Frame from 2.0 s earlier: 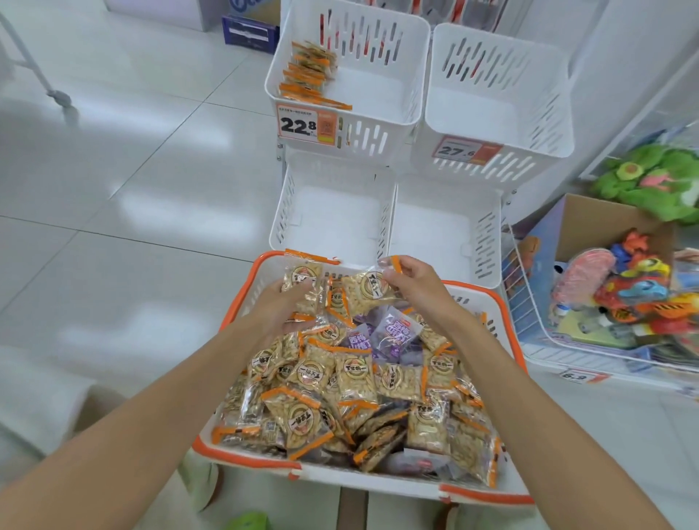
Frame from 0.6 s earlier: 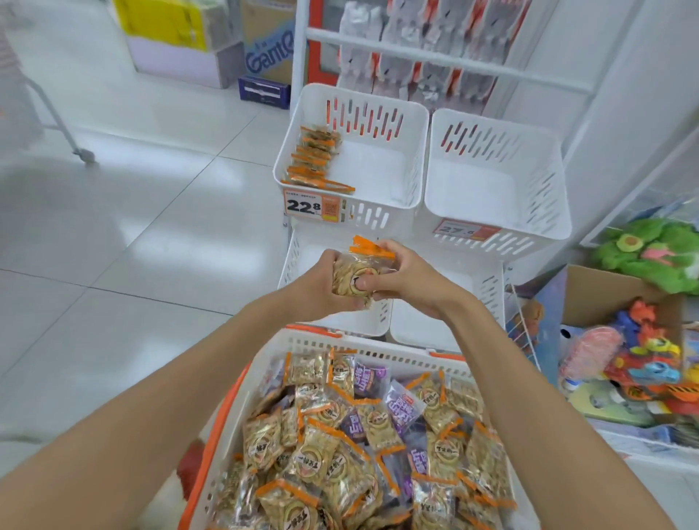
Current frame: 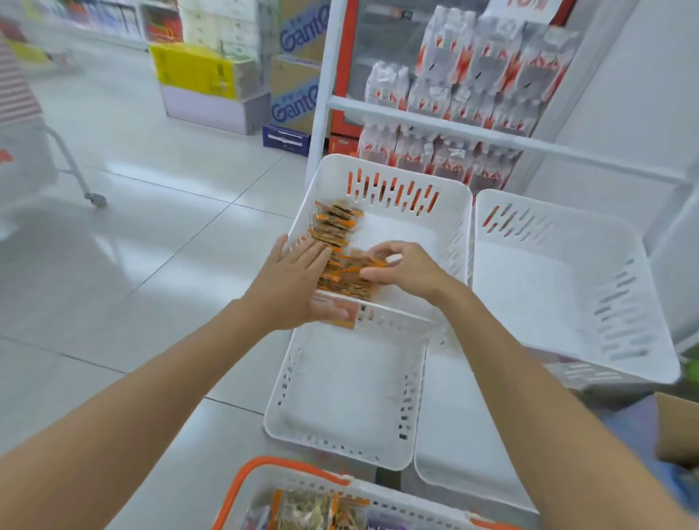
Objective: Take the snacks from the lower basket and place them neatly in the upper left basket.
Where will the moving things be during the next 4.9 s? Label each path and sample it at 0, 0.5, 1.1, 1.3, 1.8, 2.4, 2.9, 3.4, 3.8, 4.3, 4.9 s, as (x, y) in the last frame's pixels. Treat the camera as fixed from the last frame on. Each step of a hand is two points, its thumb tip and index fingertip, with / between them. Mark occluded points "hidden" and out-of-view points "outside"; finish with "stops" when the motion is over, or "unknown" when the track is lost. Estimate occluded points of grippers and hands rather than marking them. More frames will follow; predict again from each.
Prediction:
bunch of gold and orange snack packets: hidden hidden hidden hidden outside outside outside outside outside outside (395, 300)
left hand: (351, 312)/(327, 243) (350, 309)/(327, 245) (353, 312)/(328, 244) (357, 325)/(346, 266) outside outside outside outside outside/(298, 528) outside (397, 351)/(373, 270)
right hand: (360, 273)/(370, 258) (348, 278)/(359, 256) (351, 274)/(362, 250) (380, 285)/(385, 271) outside outside outside outside outside outside/(360, 487) (396, 317)/(408, 297)

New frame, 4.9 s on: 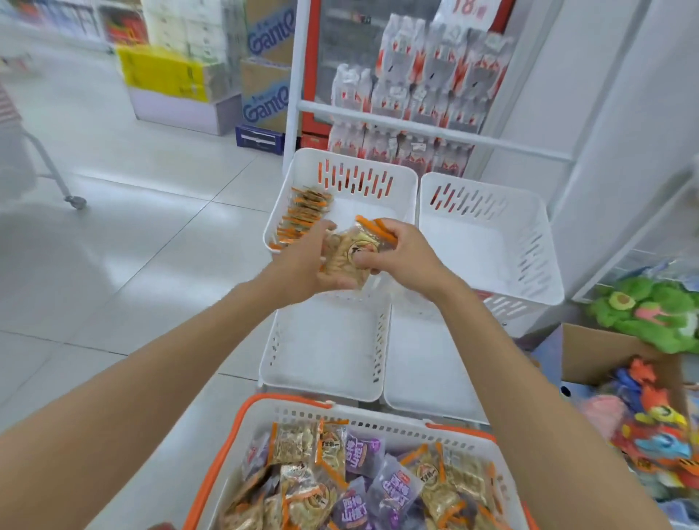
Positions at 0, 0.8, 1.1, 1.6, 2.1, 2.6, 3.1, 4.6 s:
bunch of gold and orange snack packets: (354, 251) (334, 225) (334, 225) (331, 225) (334, 227) stops
bunch of gold and orange snack packets: hidden hidden hidden hidden hidden hidden (298, 464) (289, 478)
left hand: (358, 288)/(339, 234) (328, 248)/(311, 206) (328, 246)/(312, 208) (328, 245)/(312, 209) (329, 246)/(313, 208) (341, 263)/(329, 235) (294, 438)/(287, 420) (302, 466)/(293, 448)
right hand: (354, 261)/(361, 246) (320, 235)/(328, 212) (322, 234)/(335, 213) (317, 234)/(332, 208) (327, 220)/(334, 210) (348, 246)/(352, 229) (330, 479)/(339, 455) outside

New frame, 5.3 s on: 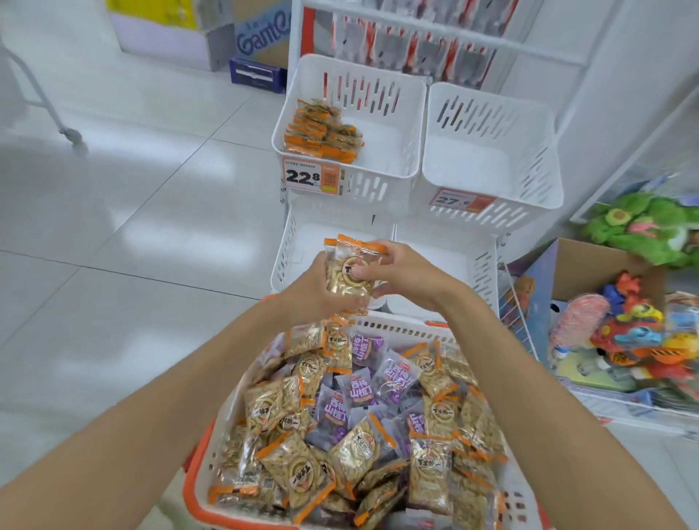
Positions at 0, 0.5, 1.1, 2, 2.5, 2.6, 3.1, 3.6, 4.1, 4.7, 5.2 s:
bunch of gold and orange snack packets: (352, 273) (373, 116) (346, 124) stops
bunch of gold and orange snack packets: hidden hidden hidden hidden hidden hidden hidden (317, 342) (316, 334) (301, 340) (271, 331)
left hand: (365, 306)/(345, 265) (375, 146)/(363, 92) (334, 138)/(319, 105) (326, 124)/(322, 104) (325, 126)/(324, 103) (324, 128)/(322, 105) (350, 171)/(342, 157) (293, 335)/(285, 310) (318, 364)/(316, 309) (311, 350)/(306, 329) (277, 338)/(271, 314)
right hand: (351, 275)/(354, 259) (371, 120)/(373, 101) (335, 124)/(340, 112) (334, 124)/(348, 109) (331, 129)/(358, 110) (327, 129)/(354, 111) (366, 169)/(367, 155) (318, 349)/(354, 325) (320, 332)/(327, 325) (327, 324)/(325, 320) (328, 344)/(331, 342)

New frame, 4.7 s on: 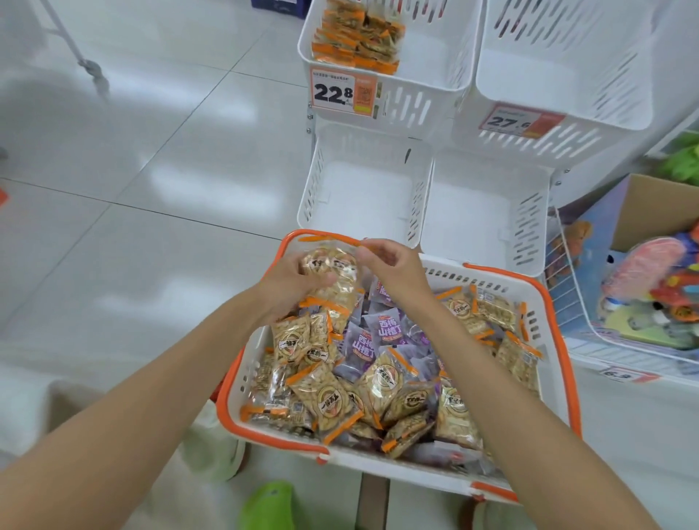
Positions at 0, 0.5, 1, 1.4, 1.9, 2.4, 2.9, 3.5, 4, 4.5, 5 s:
bunch of gold and orange snack packets: (330, 271) (299, 262) (351, 244) (395, 143) (422, 69) (407, 95) (422, 83) stops
bunch of gold and orange snack packets: hidden hidden hidden hidden hidden hidden hidden (501, 272) (413, 299) (422, 295) (463, 290)
left hand: (341, 280)/(335, 261) (305, 268)/(299, 244) (371, 272)/(365, 243) (402, 173)/(394, 139) (397, 81)/(384, 51) (389, 74)/(380, 57) (428, 147)/(421, 119) (429, 287)/(422, 266) (408, 283)/(408, 288) (403, 307)/(409, 292) (456, 280)/(446, 282)
right hand: (358, 254)/(357, 250) (358, 278)/(361, 276) (370, 232)/(377, 203) (403, 137)/(392, 96) (426, 68)/(421, 58) (397, 88)/(397, 88) (461, 157)/(454, 141) (502, 280)/(500, 283) (483, 321)/(478, 325) (451, 321)/(460, 316) (469, 303)/(477, 304)

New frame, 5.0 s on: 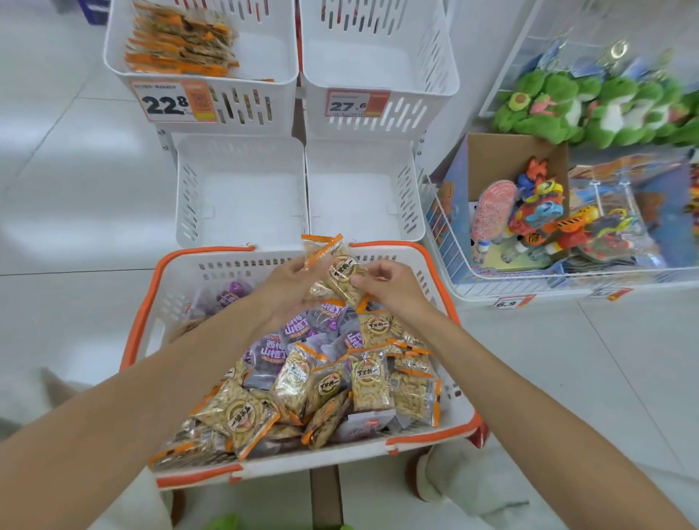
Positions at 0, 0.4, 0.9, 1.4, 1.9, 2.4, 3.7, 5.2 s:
bunch of gold and orange snack packets: (336, 269) (308, 279) (263, 272) (274, 264) (236, 130) (253, 55) (245, 67) (245, 67)
left hand: (330, 261)/(328, 265) (311, 279)/(302, 263) (268, 274)/(263, 264) (287, 277)/(275, 255) (254, 167)/(252, 127) (233, 90)/(212, 54) (240, 227)/(228, 209) (319, 334)/(310, 305)
right hand: (349, 279)/(357, 278) (357, 337)/(362, 334) (337, 309)/(351, 309) (276, 261)/(273, 235) (236, 114)/(231, 80) (250, 52)/(245, 41) (290, 245)/(280, 235) (338, 296)/(335, 294)

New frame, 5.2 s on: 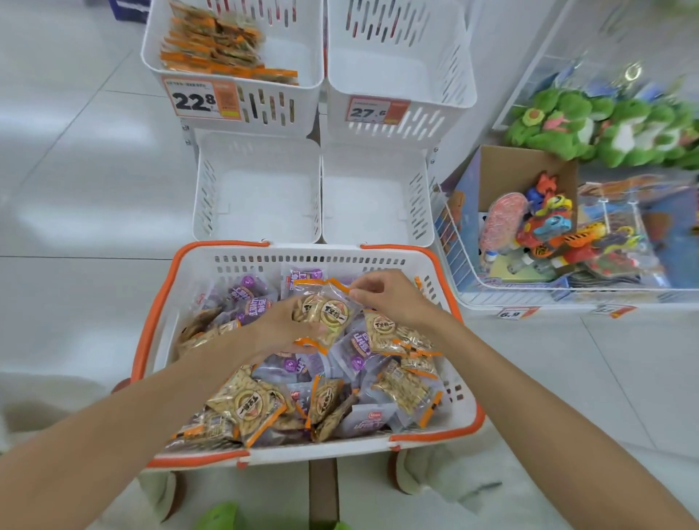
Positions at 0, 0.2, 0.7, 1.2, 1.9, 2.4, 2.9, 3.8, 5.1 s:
bunch of gold and orange snack packets: (324, 313) (307, 308) (313, 283) (276, 173) (273, 56) (272, 63) (271, 52) stops
bunch of gold and orange snack packets: hidden hidden hidden hidden hidden hidden hidden (240, 315) (176, 266)
left hand: (328, 331)/(320, 302) (309, 327)/(307, 298) (307, 277)/(315, 277) (289, 209)/(283, 178) (256, 96)/(235, 45) (254, 89)/(236, 45) (254, 105)/(239, 75) (220, 298)/(208, 260) (191, 268)/(183, 254)
right hand: (349, 294)/(346, 293) (376, 328)/(374, 288) (322, 275)/(325, 262) (275, 173)/(277, 135) (276, 71)/(271, 48) (263, 68)/(270, 45) (287, 94)/(282, 68) (253, 282)/(241, 283) (219, 266)/(206, 264)

